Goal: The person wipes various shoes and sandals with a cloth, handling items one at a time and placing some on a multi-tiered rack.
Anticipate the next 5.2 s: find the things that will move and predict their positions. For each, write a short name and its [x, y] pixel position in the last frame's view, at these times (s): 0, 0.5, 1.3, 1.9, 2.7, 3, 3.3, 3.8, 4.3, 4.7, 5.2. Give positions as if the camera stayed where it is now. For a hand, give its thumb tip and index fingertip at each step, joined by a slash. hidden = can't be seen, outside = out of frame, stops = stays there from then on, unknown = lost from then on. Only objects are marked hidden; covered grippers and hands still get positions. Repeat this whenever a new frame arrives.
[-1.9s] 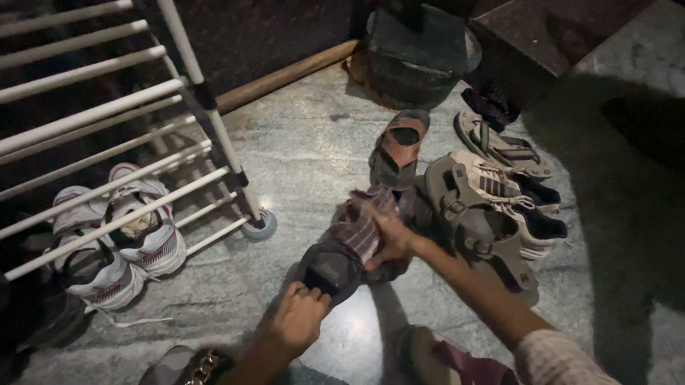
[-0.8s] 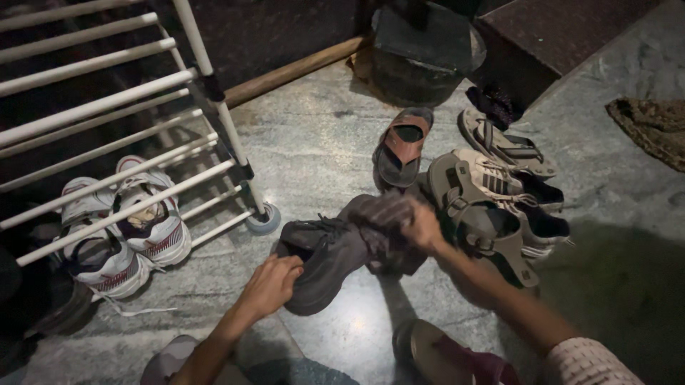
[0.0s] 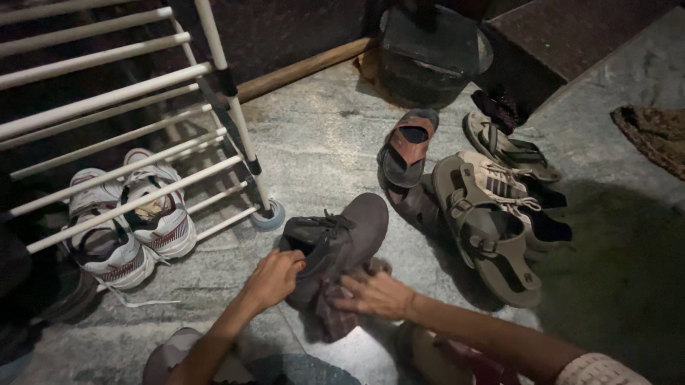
dark lace-up ankle boot: [336, 244] [332, 239] [332, 241] [332, 239] [330, 234] [322, 253] [320, 254] [329, 250] [310, 245] [331, 251] [323, 261]
maroon plaid cloth: [342, 304] [365, 264] [342, 290] [342, 279] [342, 276] [376, 236] [364, 246] [374, 253] [362, 251] [384, 293] [408, 241]
left hand: [300, 262]/[301, 264] [300, 262]/[300, 263] [297, 258]/[297, 258] [297, 258]/[298, 256] [296, 257]/[297, 252] [297, 258]/[299, 258] [298, 260]/[299, 259] [312, 275]/[321, 252] [304, 275]/[301, 259] [311, 274]/[305, 272] [284, 258]/[281, 263]
right hand: [364, 295]/[344, 285] [365, 275]/[356, 267] [339, 307]/[316, 265] [347, 279]/[312, 272] [348, 272]/[317, 267] [386, 239]/[379, 212] [375, 245]/[352, 230] [380, 258]/[358, 225] [354, 274]/[338, 227] [397, 283]/[374, 270] [424, 237]/[414, 219]

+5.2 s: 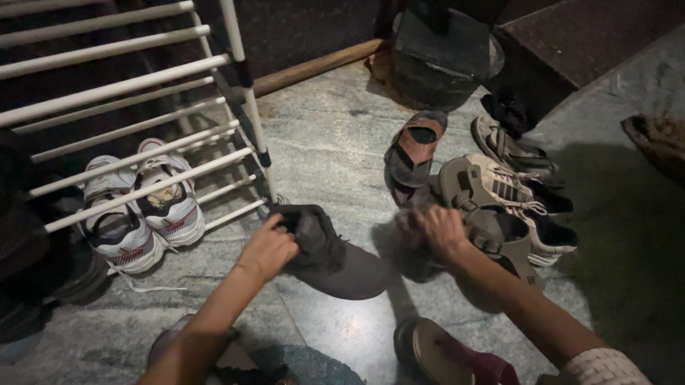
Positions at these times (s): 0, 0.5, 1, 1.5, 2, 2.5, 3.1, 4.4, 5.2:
dark lace-up ankle boot: [327, 257] [326, 256] [324, 255] [324, 258] [320, 273] [318, 289] [322, 280] [316, 273] [310, 272]
maroon plaid cloth: [412, 241] [412, 257] [384, 247] [394, 246] [386, 250] [379, 285] [377, 224] [366, 245] [361, 237]
left hand: [289, 253]/[286, 258] [304, 266]/[289, 248] [312, 251]/[287, 213] [305, 258]/[306, 215] [304, 267]/[322, 239] [349, 255]/[337, 224] [343, 253]/[336, 234] [303, 254]/[300, 238] [295, 257]/[289, 234]
right hand: [428, 237]/[418, 218] [424, 274]/[419, 266] [386, 265]/[359, 246] [403, 241]/[397, 226] [388, 255]/[374, 236] [384, 261]/[372, 243] [385, 229]/[378, 206] [374, 236]/[360, 201] [371, 221]/[349, 195]

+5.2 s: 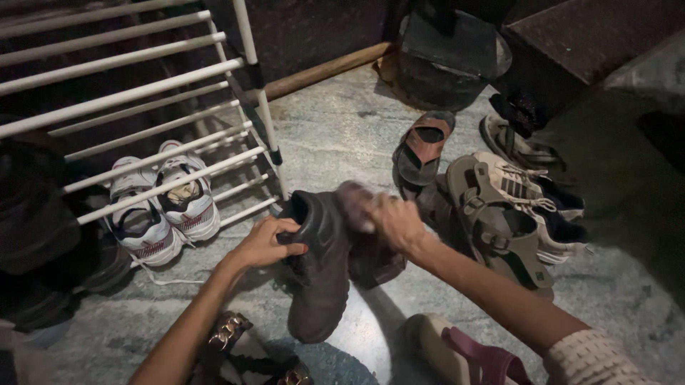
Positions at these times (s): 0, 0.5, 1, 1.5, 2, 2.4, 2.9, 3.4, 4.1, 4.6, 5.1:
dark lace-up ankle boot: [319, 267] [322, 268] [317, 214] [305, 241] [287, 241] [275, 251] [289, 253] [283, 246] [284, 259] [293, 268] [278, 280]
maroon plaid cloth: [370, 235] [373, 239] [376, 228] [371, 235] [343, 256] [345, 262] [331, 239] [339, 230] [334, 277] stops
left hand: [305, 252]/[300, 231] [307, 253]/[302, 236] [293, 231]/[304, 216] [261, 247]/[276, 232] [279, 259]/[293, 239] [294, 298]/[297, 280] [285, 214]/[284, 214] [276, 207]/[278, 212] [286, 219]/[284, 223] [290, 223]/[284, 225] [291, 230]/[283, 243]
right hand: [381, 220]/[359, 194] [374, 213]/[367, 182] [397, 206]/[394, 155] [395, 227]/[372, 200] [359, 265]/[306, 253] [343, 282]/[304, 301] [342, 244]/[329, 205] [365, 234]/[350, 205] [336, 237]/[335, 188] [260, 253]/[273, 209] [264, 263]/[292, 238]

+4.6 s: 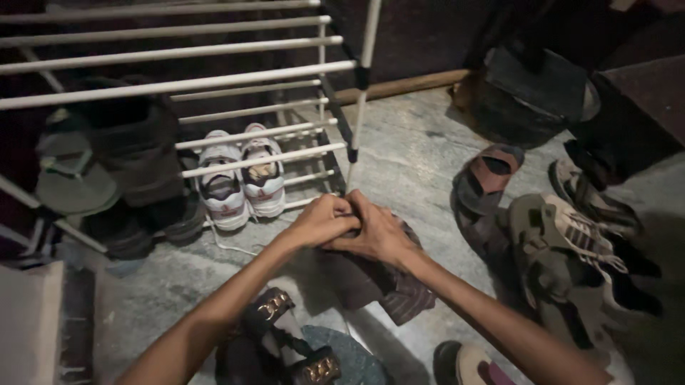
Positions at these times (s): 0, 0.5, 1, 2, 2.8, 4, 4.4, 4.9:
dark lace-up ankle boot: [353, 267] [337, 275] [338, 269] [214, 153] [187, 129] [192, 114] [186, 114] [199, 131]
left hand: [356, 224]/[349, 225] [357, 231]/[345, 242] [363, 224]/[357, 218] [246, 204]/[243, 185] [209, 161]/[207, 148] [205, 128]/[200, 113] [215, 147]/[201, 109] [232, 193]/[217, 155]
right hand: [329, 247]/[346, 208] [332, 256]/[357, 238] [355, 239]/[364, 217] [254, 208]/[264, 185] [215, 170]/[225, 150] [210, 142]/[215, 114] [213, 158]/[205, 103] [236, 204]/[226, 148]

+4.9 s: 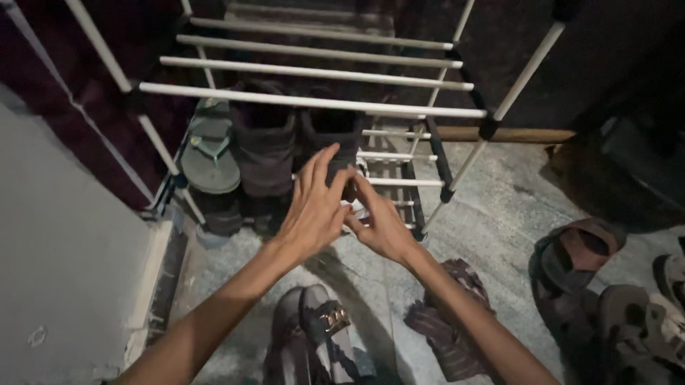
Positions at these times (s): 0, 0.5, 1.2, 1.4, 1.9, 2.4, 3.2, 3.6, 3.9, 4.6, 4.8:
maroon plaid cloth: [452, 319] [452, 319] [452, 304] [449, 304] [459, 307] [467, 309] [474, 309] [475, 313] [474, 317] [468, 306] [468, 303]
black slide sandal with gold chain: [330, 332] [330, 332] [359, 318] [378, 316] [382, 316] [395, 318] [426, 296] [427, 298] [422, 300] [408, 323] [407, 326]
left hand: [348, 208]/[348, 170] [345, 294]/[351, 249] [351, 317]/[359, 286] [369, 312]/[388, 279] [383, 311]/[400, 281] [398, 311]/[408, 253] [421, 283]/[428, 214] [425, 297]/[432, 222] [423, 303]/[431, 227] [403, 320]/[407, 282] [398, 317]/[403, 285]
right hand: [345, 217]/[352, 164] [367, 300]/[358, 257] [448, 323]/[463, 269] [450, 322]/[466, 288] [430, 314]/[431, 301] [448, 322]/[421, 293] [450, 282]/[437, 258] [455, 298]/[441, 266] [461, 304]/[446, 270] [424, 329]/[420, 293] [432, 314]/[424, 289]

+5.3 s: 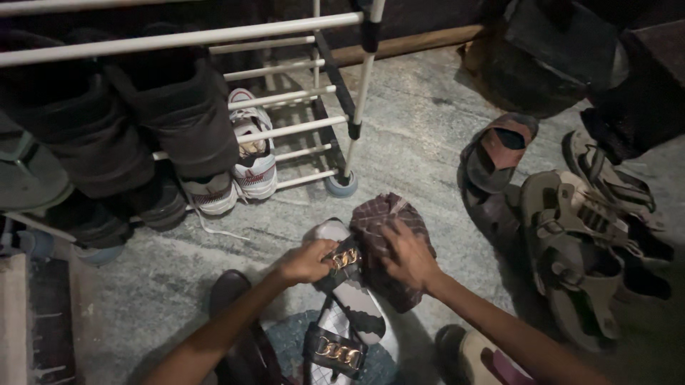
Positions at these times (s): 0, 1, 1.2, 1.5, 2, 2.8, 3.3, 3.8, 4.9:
black slide sandal with gold chain: [349, 278] [345, 261] [349, 279] [343, 273] [352, 284] [354, 281] [348, 278] [350, 274] [344, 280]
left hand: [334, 263]/[342, 254] [347, 251]/[338, 251] [343, 261]/[332, 262] [336, 265]/[338, 263] [331, 269]/[338, 272] [334, 273]/[343, 272] [328, 269]/[338, 269] [323, 268]/[332, 262] [330, 262]/[339, 270]
right hand: [386, 262]/[380, 232] [377, 289]/[347, 279] [388, 282]/[364, 252] [381, 306]/[347, 287] [375, 291]/[350, 272] [384, 291]/[363, 260] [368, 292]/[347, 288] [384, 298]/[349, 306] [367, 293]/[344, 291]

